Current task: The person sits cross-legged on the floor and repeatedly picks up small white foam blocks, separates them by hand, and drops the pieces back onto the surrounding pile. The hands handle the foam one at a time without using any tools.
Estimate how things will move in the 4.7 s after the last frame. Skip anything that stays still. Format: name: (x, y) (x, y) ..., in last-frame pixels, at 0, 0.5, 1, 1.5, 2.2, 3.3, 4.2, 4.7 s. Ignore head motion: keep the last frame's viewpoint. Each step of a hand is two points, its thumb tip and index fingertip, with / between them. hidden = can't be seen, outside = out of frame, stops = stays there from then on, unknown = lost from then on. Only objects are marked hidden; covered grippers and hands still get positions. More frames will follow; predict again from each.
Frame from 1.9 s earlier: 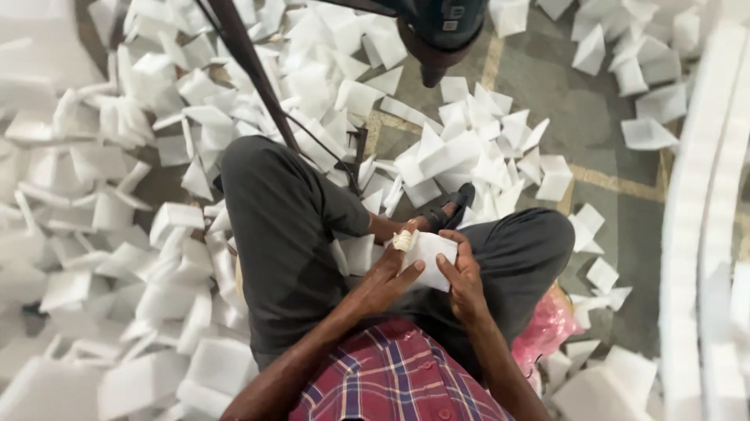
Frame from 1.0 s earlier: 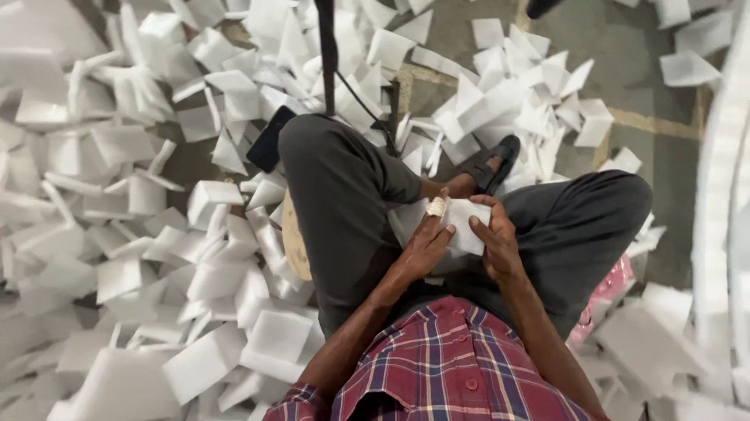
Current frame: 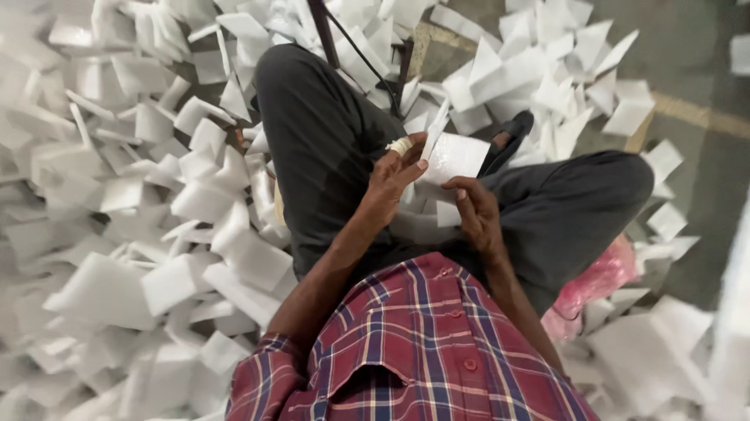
white folded foam piece: (451, 157) (450, 117) (443, 142) (446, 131) (456, 62) (458, 157) (445, 159) (471, 63)
white foam square: (449, 212) (464, 165) (466, 168) (472, 153) (486, 65) (481, 162) (466, 168) (508, 56)
left hand: (423, 164)/(423, 138) (439, 173)/(437, 133) (438, 161)/(441, 126) (439, 148)/(443, 117) (403, 25)/(448, 8) (461, 181)/(458, 133) (450, 185)/(446, 138) (443, 117)/(437, 80)
right hand: (460, 189)/(449, 185) (472, 186)/(495, 147) (467, 174)/(492, 141) (473, 153)/(496, 123) (492, 47)/(509, 14) (474, 155)/(491, 136) (474, 162)/(482, 139) (484, 88)/(481, 74)

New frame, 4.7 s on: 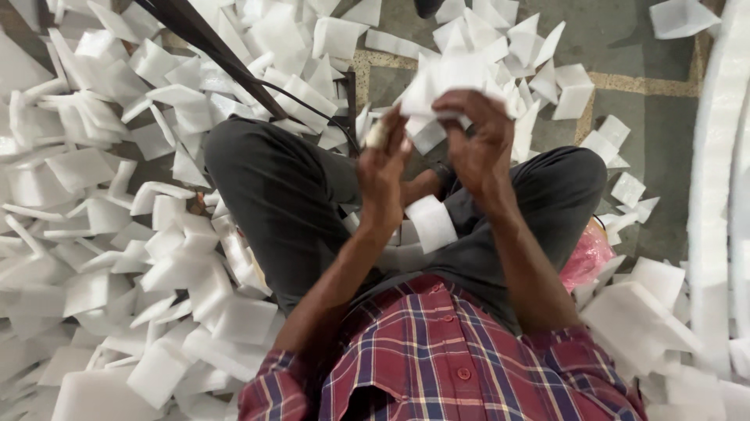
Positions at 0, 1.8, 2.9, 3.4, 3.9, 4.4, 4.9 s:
left hand: (408, 147)/(395, 110) (397, 193)/(402, 194) (396, 194)/(399, 197) (402, 200)/(399, 198) (402, 199)/(401, 201) (401, 193)/(391, 190) (402, 204)/(398, 181)
right hand: (442, 115)/(436, 104) outside (391, 171)/(388, 147) (431, 133)/(452, 76) (407, 193)/(393, 146) (416, 226)/(414, 168) (432, 207)/(428, 177)

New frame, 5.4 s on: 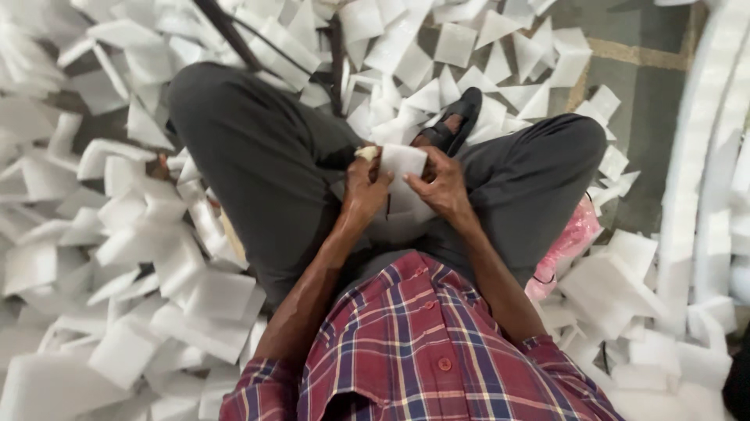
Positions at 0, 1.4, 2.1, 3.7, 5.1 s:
small white foam square: (402, 166) (426, 202) stops
left hand: (391, 172)/(387, 149) (389, 172)/(386, 164) (399, 168)/(401, 170) (401, 166)/(392, 152) (406, 155)/(407, 153)
right hand: (406, 174)/(413, 153) (453, 141)/(459, 123) (462, 138)/(468, 120) (458, 119)/(475, 98) (534, 143)/(548, 131)

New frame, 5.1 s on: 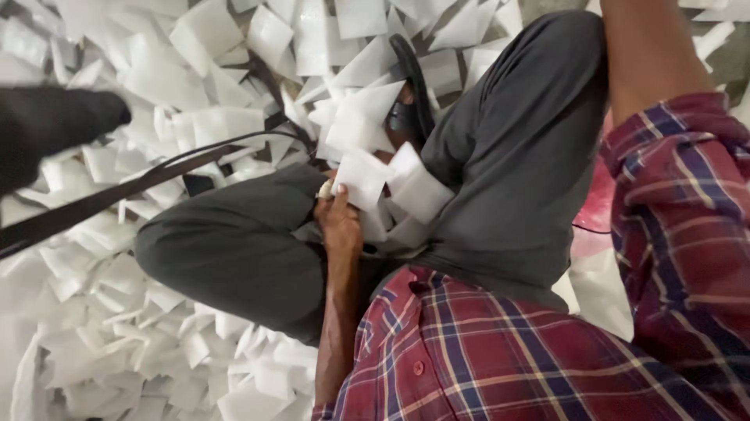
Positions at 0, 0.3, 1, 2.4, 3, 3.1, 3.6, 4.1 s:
small white foam square: (361, 179) (364, 196) (382, 197) stops
large white folded foam piece: hidden hidden (361, 128) (299, 128) (410, 74) (441, 66) (409, 84) (389, 95)
white angled foam piece: (366, 115) (366, 115) (366, 115) (366, 115) (366, 115) (366, 115) (367, 129) (368, 145)
left hand: (342, 188)/(347, 180) (347, 194)/(341, 183) (358, 185)/(340, 174) (330, 171)/(334, 157) (347, 175)/(348, 167) (356, 168)/(347, 160) (379, 147)/(359, 119) (339, 160)/(351, 133)

